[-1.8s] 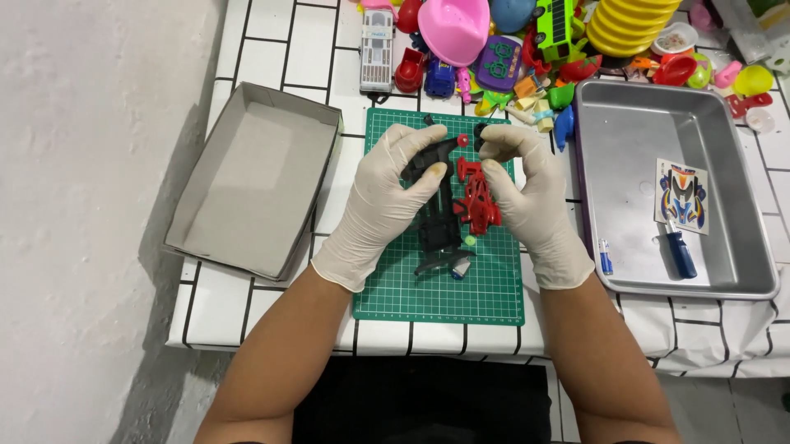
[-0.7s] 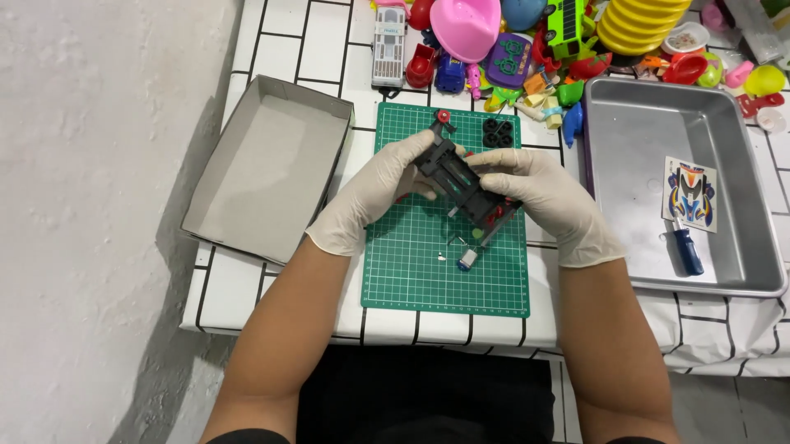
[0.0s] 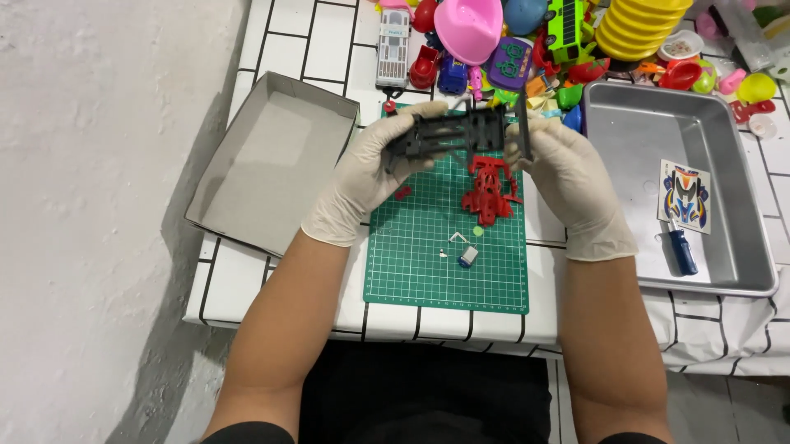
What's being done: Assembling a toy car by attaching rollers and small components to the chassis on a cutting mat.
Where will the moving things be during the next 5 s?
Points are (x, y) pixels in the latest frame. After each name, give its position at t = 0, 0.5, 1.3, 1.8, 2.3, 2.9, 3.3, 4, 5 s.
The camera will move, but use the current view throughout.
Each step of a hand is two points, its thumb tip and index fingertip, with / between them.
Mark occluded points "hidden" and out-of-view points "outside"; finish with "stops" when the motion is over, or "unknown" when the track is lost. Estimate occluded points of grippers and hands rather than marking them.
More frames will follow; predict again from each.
black toy car chassis: (454, 133) (424, 92) (444, 91) (448, 95) (450, 96) (443, 100) (433, 94) (416, 83) (415, 84)
small red roller: (389, 107) (364, 109) (391, 123) (396, 126) (397, 128) (390, 131) (381, 126) (367, 118) (368, 118)
small red roller: (400, 195) (400, 193) (454, 154) (449, 153) (447, 157) (442, 161) (432, 155) (421, 143) (423, 142)
left hand: (413, 117)/(438, 105) (398, 106)/(406, 82) (437, 129)/(424, 90) (439, 133)/(428, 91) (440, 138)/(427, 95) (438, 138)/(424, 97) (426, 134)/(411, 94) (408, 123)/(398, 84) (411, 122)/(398, 83)
right hand: (528, 130)/(510, 127) (406, 191)/(403, 183) (448, 167)/(452, 144) (448, 167)/(449, 147) (447, 169)/(447, 149) (437, 176)/(443, 157) (434, 178)/(447, 149) (398, 225)/(391, 226) (412, 213)/(408, 207)

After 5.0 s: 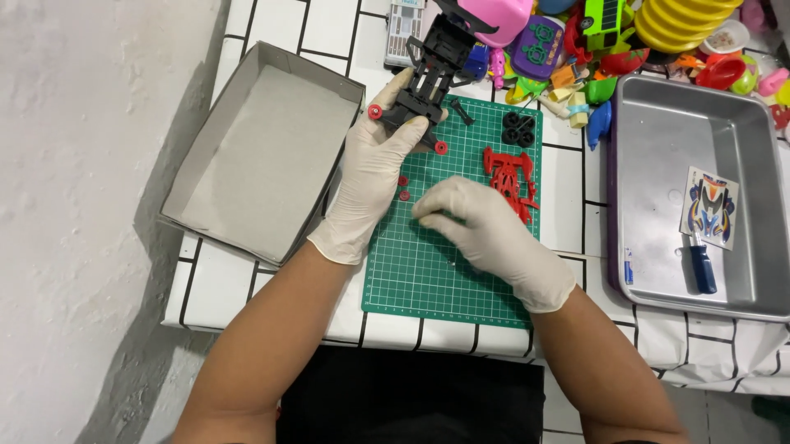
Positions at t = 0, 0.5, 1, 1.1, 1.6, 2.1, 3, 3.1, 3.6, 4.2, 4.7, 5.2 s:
black toy car chassis: (433, 74) (441, 78) (452, 91) (458, 95) (460, 98) (461, 98) (461, 95) (460, 95) (460, 95) (459, 95) (460, 95) (465, 100)
small red roller: (375, 111) (384, 117) (402, 132) (407, 138) (412, 142) (415, 144) stops
small red roller: (441, 148) (447, 154) (458, 163) (460, 167) stops
left hand: (426, 119)/(412, 70) (433, 127)/(419, 77) (448, 143)/(428, 86) (452, 146)/(431, 90) (456, 150)/(434, 92) (457, 151)/(439, 92) (457, 151)/(436, 89) (457, 151)/(436, 89) (457, 150)/(435, 89) (455, 150)/(434, 90) (456, 150)/(434, 89) (459, 154)/(440, 94)
right hand: (419, 222)/(416, 216) (484, 170)/(486, 161) (471, 169)/(475, 165) (468, 170)/(473, 165) (469, 170)/(471, 166) (466, 169)/(470, 164) (465, 170)/(468, 162) (464, 169)/(468, 162) (467, 169)/(467, 163) (463, 168)/(467, 162) (466, 168)/(470, 162) (465, 171)/(470, 170)

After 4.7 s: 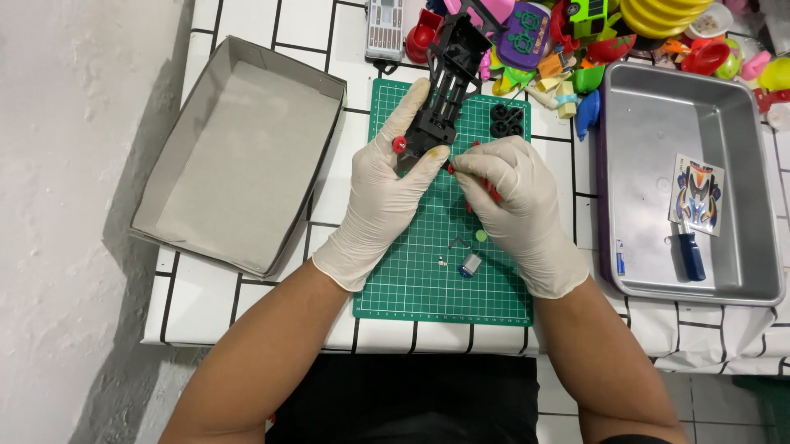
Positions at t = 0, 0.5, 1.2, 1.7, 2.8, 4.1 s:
black toy car chassis: (448, 91) (454, 97) (439, 86) (405, 74) (427, 118) (398, 105)
small red roller: (400, 144) (405, 147) (393, 137) (328, 93) (362, 74) (409, 21)
small red roller: (451, 168) (452, 170) (446, 163) (391, 156) (365, 161) (331, 53)
small red roller: hidden hidden hidden (388, 194) (500, 137) (472, 154)
left hand: (445, 150)/(420, 86) (449, 154)/(427, 91) (438, 143)/(415, 81) (381, 107)/(367, 53) (362, 93)/(400, 75) (403, 116)/(413, 84)
right hand: (457, 167)/(460, 162) (456, 171)/(461, 170) (459, 164)/(454, 160) (397, 195)/(388, 183) (502, 135)/(507, 134) (466, 160)/(470, 139)

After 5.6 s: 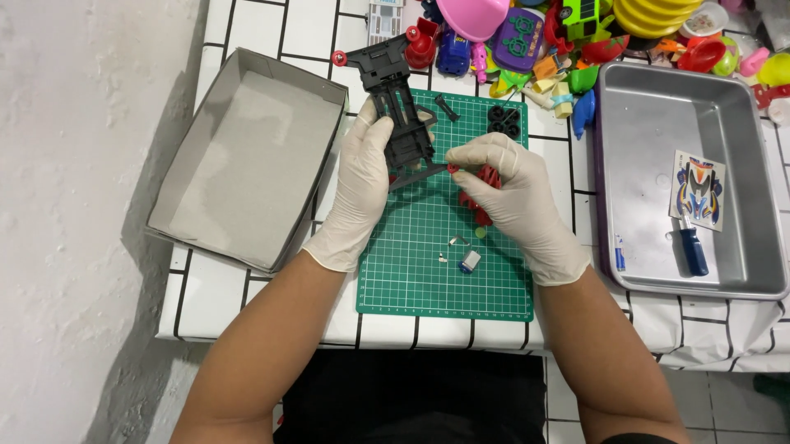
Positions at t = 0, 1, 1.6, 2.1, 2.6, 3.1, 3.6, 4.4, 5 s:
black toy car chassis: (396, 113) (379, 98) (380, 98) (394, 105) stops
small red roller: (412, 33) (382, 18) (384, 17) (405, 26) (408, 24) (415, 24) (419, 25) stops
small red roller: (338, 58) (311, 53) (313, 52) (333, 57) (332, 61) (338, 64) stops
small red roller: (453, 168) (442, 150) (443, 149) (451, 162) stops
left hand: (397, 115)/(403, 84) (368, 106)/(392, 90) (366, 109)/(379, 80) (392, 116)/(400, 85) (393, 121)/(396, 81) stops
right hand: (450, 174)/(448, 156) (392, 240)/(392, 234) (396, 236)/(395, 232) (455, 160)/(456, 151) (453, 162)/(452, 152) (452, 162)/(449, 155) (447, 162)/(450, 158) (454, 163)/(451, 159) (451, 163)/(455, 162)

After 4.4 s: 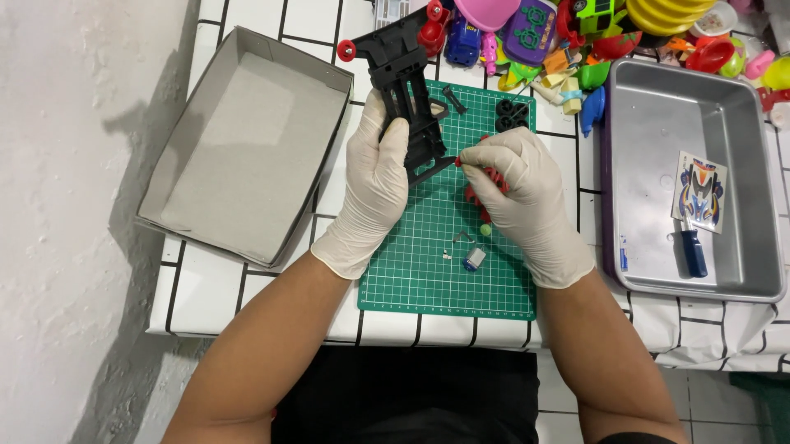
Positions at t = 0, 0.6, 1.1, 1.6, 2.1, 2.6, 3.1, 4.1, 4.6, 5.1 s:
black toy car chassis: (406, 99) (409, 99) (409, 100) (367, 84) (374, 70) (377, 79) (394, 86) (381, 79) (367, 67) (371, 65)
small red roller: (434, 11) (439, 14) (443, 17) outside outside (324, 7) (351, 9) (333, 5) outside outside
small red roller: (347, 51) (351, 51) (353, 50) (289, 42) (290, 65) (302, 96) (319, 97) (306, 92) (289, 73) (291, 72)
small red roller: (459, 160) (459, 163) (456, 163) (442, 133) (456, 82) (460, 68) (478, 85) (465, 76) (451, 69) (456, 69)
small red roller: (397, 174) (397, 174) (397, 174) (397, 174) (399, 178) (455, 152) (449, 154) (438, 147) (424, 140) (427, 140)
left hand: (405, 119)/(409, 72) (404, 118)/(411, 72) (405, 118)/(408, 70) (366, 98)/(358, 56) (377, 97)/(363, 60) (383, 104)/(368, 78) (402, 115)/(370, 82) (392, 103)/(351, 74) (377, 96)/(350, 72) (380, 96)/(339, 79)
right hand: (464, 159)/(463, 155) (461, 159)/(466, 158) (458, 162)/(463, 163) (443, 174)/(440, 162) (406, 180)/(400, 173) (454, 157)/(453, 136) (447, 162)/(451, 141) (444, 165)/(458, 147) (382, 241)/(384, 229) (373, 234)/(380, 229)

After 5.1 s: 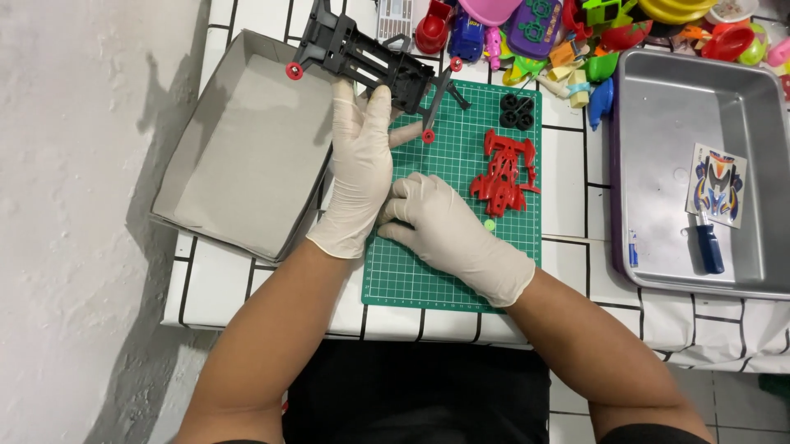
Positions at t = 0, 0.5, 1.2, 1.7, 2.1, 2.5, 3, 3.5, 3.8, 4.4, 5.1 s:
black toy car chassis: (372, 63) (386, 66) (406, 76) (407, 76) (408, 75) (406, 82) (405, 82) (401, 81) (408, 83) (404, 80) (437, 144)
small red roller: outside outside outside outside outside (382, 0) (383, 2) outside (388, 2) outside (467, 104)
small red roller: (294, 72) (310, 74) (336, 83) (340, 83) (344, 83) (341, 89) (344, 96) (338, 96) (345, 98) (343, 88) (417, 81)
small red roller: (456, 64) (470, 71) (483, 83) (481, 84) (481, 85) (481, 90) (478, 88) (475, 83) (479, 88) (478, 94) (461, 202)
small red roller: (428, 136) (442, 142) (456, 153) (456, 154) (456, 155) (446, 158) (444, 156) (444, 153) (445, 158) (444, 159) (411, 189)
left hand: (379, 93)/(342, 78) (406, 104)/(356, 59) (437, 121)/(385, 65) (435, 122)/(381, 67) (441, 122)/(392, 62) (427, 124)/(385, 71) (427, 124)/(390, 71) (428, 121)/(385, 69) (434, 125)/(392, 74) (432, 122)/(393, 69) (428, 151)/(424, 114)
right hand: (377, 230)/(384, 225) (455, 163)/(455, 154) (462, 154)/(465, 143) (463, 154)/(464, 143) (461, 153)/(463, 144) (451, 151)/(452, 148) (448, 154)/(451, 150) (453, 158)/(457, 144) (450, 157)/(450, 152) (451, 156)/(453, 146) (611, 103)/(615, 91)

